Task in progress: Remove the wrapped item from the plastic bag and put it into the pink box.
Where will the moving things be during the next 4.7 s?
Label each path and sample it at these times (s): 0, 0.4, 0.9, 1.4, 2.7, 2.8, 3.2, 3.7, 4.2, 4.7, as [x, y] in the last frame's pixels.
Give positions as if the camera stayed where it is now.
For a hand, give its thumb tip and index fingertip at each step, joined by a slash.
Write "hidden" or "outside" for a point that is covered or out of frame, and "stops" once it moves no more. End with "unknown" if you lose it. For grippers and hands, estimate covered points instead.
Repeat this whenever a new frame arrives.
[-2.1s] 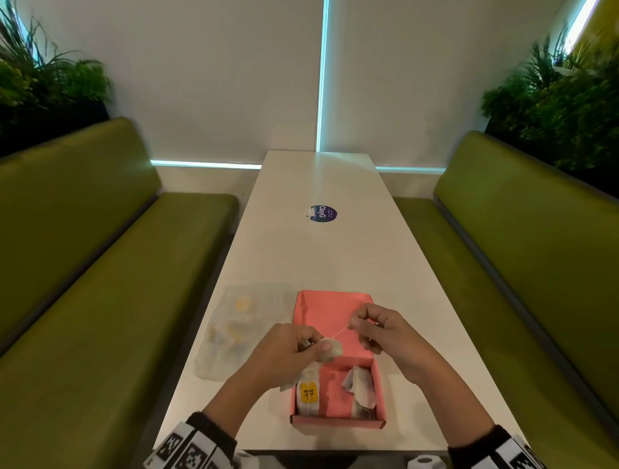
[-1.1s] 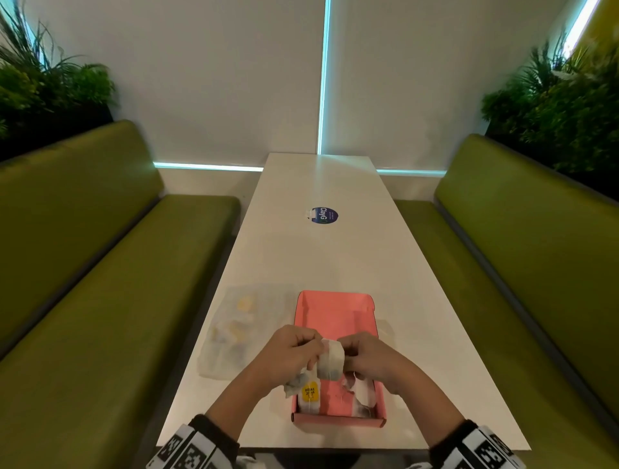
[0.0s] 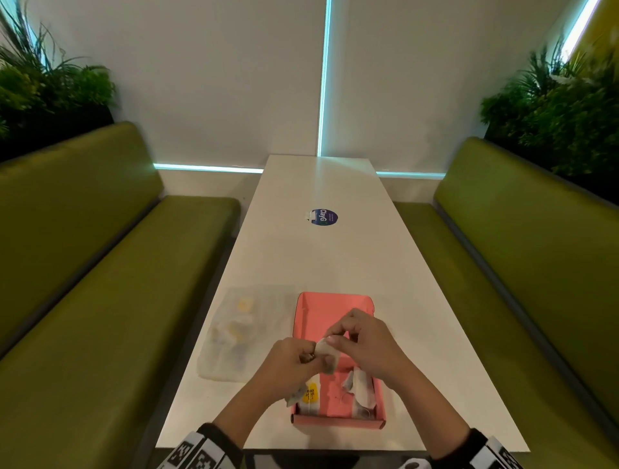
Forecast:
white tea bag: [327, 354] [325, 349] [334, 355] [333, 396] [311, 403] stops
bunch of tea bags: [296, 393] [296, 392] [299, 392] hidden hidden hidden [282, 413] [285, 408] [285, 407] [288, 388]
left hand: [332, 355]/[324, 367] [331, 355]/[318, 370] [333, 362]/[335, 348] [303, 391]/[305, 350] [309, 381]/[300, 342] [310, 383]/[300, 345] [306, 365]/[290, 354] [309, 409]/[294, 370] [309, 403]/[293, 369] [309, 364]/[302, 359]
right hand: [327, 336]/[323, 339] [327, 373]/[325, 350] [327, 373]/[321, 362] [332, 409]/[329, 400] [311, 407]/[314, 409] [308, 406]/[314, 405] [306, 391]/[311, 382] [316, 388]/[320, 385] [316, 391]/[320, 388] [360, 393]/[352, 384]

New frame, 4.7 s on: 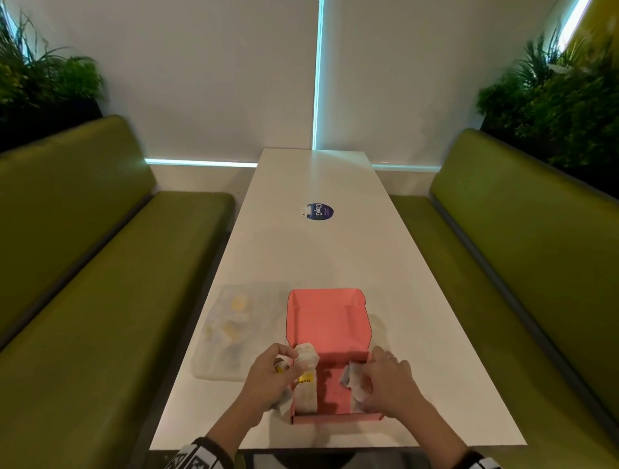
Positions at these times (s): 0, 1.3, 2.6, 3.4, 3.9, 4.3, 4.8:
white tea bag: [352, 376] [350, 366] [331, 358] [312, 330] [321, 343] [330, 371] [335, 367]
bunch of tea bags: [283, 387] [293, 376] [304, 371] [295, 365] [300, 372] [302, 393] [294, 363]
left hand: [305, 362]/[298, 357] [313, 354]/[315, 355] [329, 344]/[329, 356] [304, 319]/[306, 333] [315, 327]/[315, 346] [331, 352]/[328, 368] [315, 354]/[312, 363]
right hand: [357, 390]/[348, 381] [355, 358]/[357, 363] [342, 329]/[342, 336] [320, 385]/[318, 405] [320, 379]/[321, 399] [332, 346]/[329, 363] [343, 355]/[339, 355]

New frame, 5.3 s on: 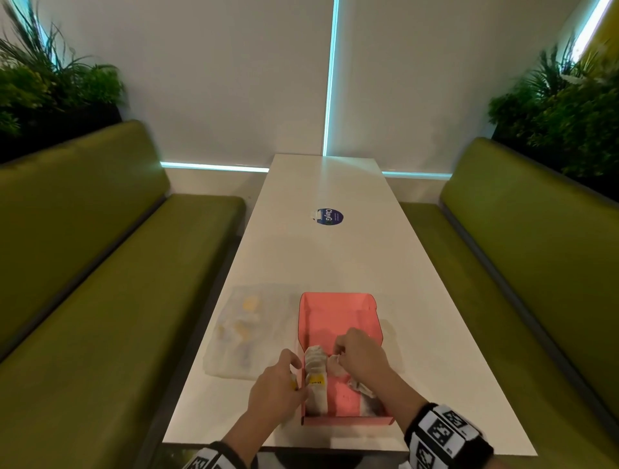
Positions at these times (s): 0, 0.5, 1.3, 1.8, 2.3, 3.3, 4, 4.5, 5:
tea bag with yellow tag: [360, 387] [360, 387] [360, 377] [368, 361] [361, 369] [338, 377] [336, 371] stops
bunch of tea bags: [294, 384] [295, 384] [293, 384] [302, 372] [317, 371] [291, 385] stops
left hand: [312, 382]/[299, 363] [311, 382]/[299, 363] [313, 386]/[299, 365] [323, 371]/[317, 362] [346, 372]/[343, 348] [313, 390]/[295, 351] [314, 392]/[300, 365] stops
right hand: [346, 351]/[335, 352] [341, 350]/[336, 349] [368, 370]/[371, 370] [377, 343]/[376, 342] [367, 357]/[370, 362] [339, 380]/[334, 381] [331, 375]/[336, 372] [344, 362]/[335, 357] [385, 419]/[380, 407]

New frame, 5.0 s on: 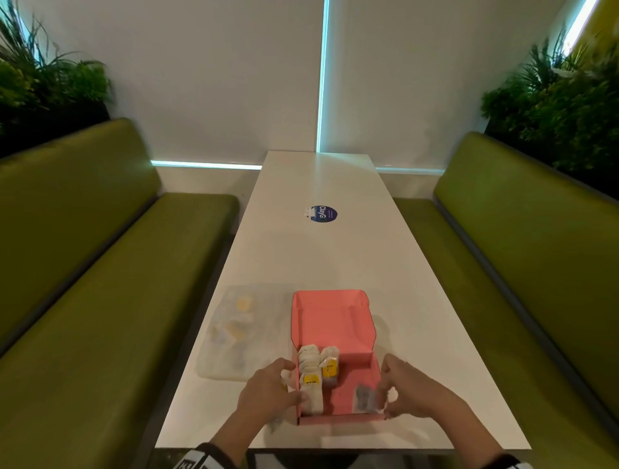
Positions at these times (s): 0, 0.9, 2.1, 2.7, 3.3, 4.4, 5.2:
tea bag with yellow tag: [366, 397] [353, 364] [348, 331] [343, 328] [339, 337] [351, 362] [329, 372]
bunch of tea bags: [286, 382] [315, 360] [306, 351] [313, 358] [308, 360] [284, 373] [288, 382]
left hand: [308, 392]/[295, 363] [344, 363]/[343, 342] [332, 348]/[331, 350] [337, 352]/[325, 357] [338, 356]/[333, 357] [313, 367]/[296, 346] [309, 393]/[295, 355]
right hand: [380, 417]/[376, 406] [348, 359]/[349, 355] [345, 340]/[343, 337] [340, 336]/[341, 340] [338, 344]/[338, 345] [348, 371]/[358, 368] [334, 383]/[329, 386]

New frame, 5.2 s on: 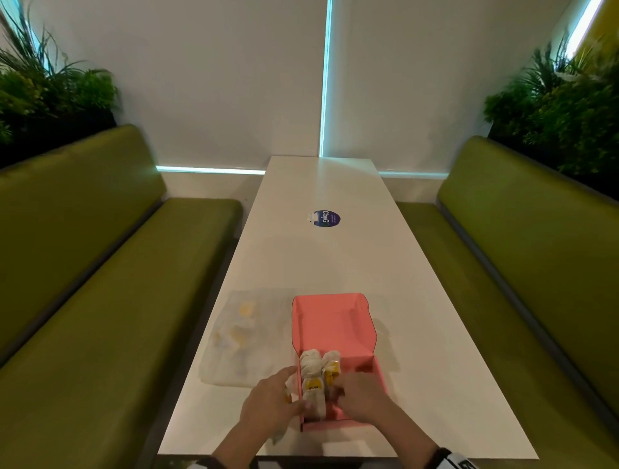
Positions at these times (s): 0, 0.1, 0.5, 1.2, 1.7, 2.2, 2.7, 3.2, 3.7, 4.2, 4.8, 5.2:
white tea bag: [366, 405] [366, 405] [366, 405] [366, 405] [362, 403] [357, 367] [357, 358] [345, 368] [348, 359] [344, 350] [340, 351] [341, 376]
bunch of tea bags: [291, 389] [291, 389] [292, 388] [293, 378] [310, 396] [323, 370] [317, 358] [317, 359] [319, 359] [318, 358] [312, 349] [317, 364]
left hand: [312, 399]/[298, 361] [310, 400]/[298, 360] [311, 399]/[298, 359] [314, 391]/[301, 353] [325, 404]/[328, 379] [360, 371]/[353, 360] [352, 362]/[338, 323] [342, 352]/[340, 355] [343, 349]/[345, 353] [344, 345]/[338, 349] [331, 333]/[330, 337] [341, 351]/[339, 355]
right hand: [337, 390]/[332, 393] [337, 387]/[328, 387] [338, 384]/[328, 384] [379, 365]/[367, 365] [362, 379]/[364, 375] [365, 363]/[353, 361] [353, 351]/[362, 354] [358, 360]/[366, 359] [357, 347]/[361, 351] [353, 346]/[356, 350] [336, 389]/[333, 401] [349, 360]/[347, 369]

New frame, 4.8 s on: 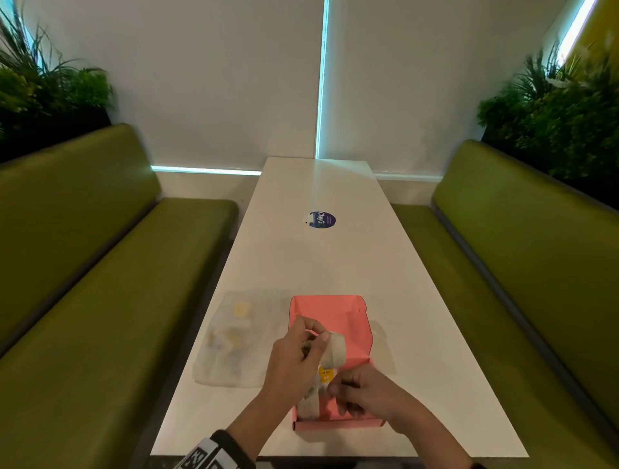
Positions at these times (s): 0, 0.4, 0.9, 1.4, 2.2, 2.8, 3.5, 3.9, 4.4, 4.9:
white tea bag: [334, 350] [335, 375] [333, 365] [330, 367] [327, 386] [326, 381] [327, 383] [327, 388] [327, 395] [327, 395]
bunch of tea bags: [307, 349] [312, 364] [311, 363] [311, 376] [285, 400] [286, 401] [281, 393] [299, 365] [286, 360] [303, 370]
left hand: [325, 332]/[324, 336] [335, 351]/[333, 355] [339, 357]/[334, 350] [340, 376]/[334, 382] [306, 407]/[290, 353] [308, 406]/[293, 360] [301, 384]/[289, 353] [302, 337]/[298, 319] [291, 335]/[292, 340] [330, 366]/[327, 372]
right hand: [330, 389]/[327, 401] [343, 360]/[341, 369] [338, 360]/[339, 358] [333, 367]/[334, 364] [328, 373]/[329, 373] [324, 386]/[322, 382] [329, 386]/[324, 383] [303, 367]/[306, 359] [330, 375]/[330, 366] [330, 371]/[330, 353]

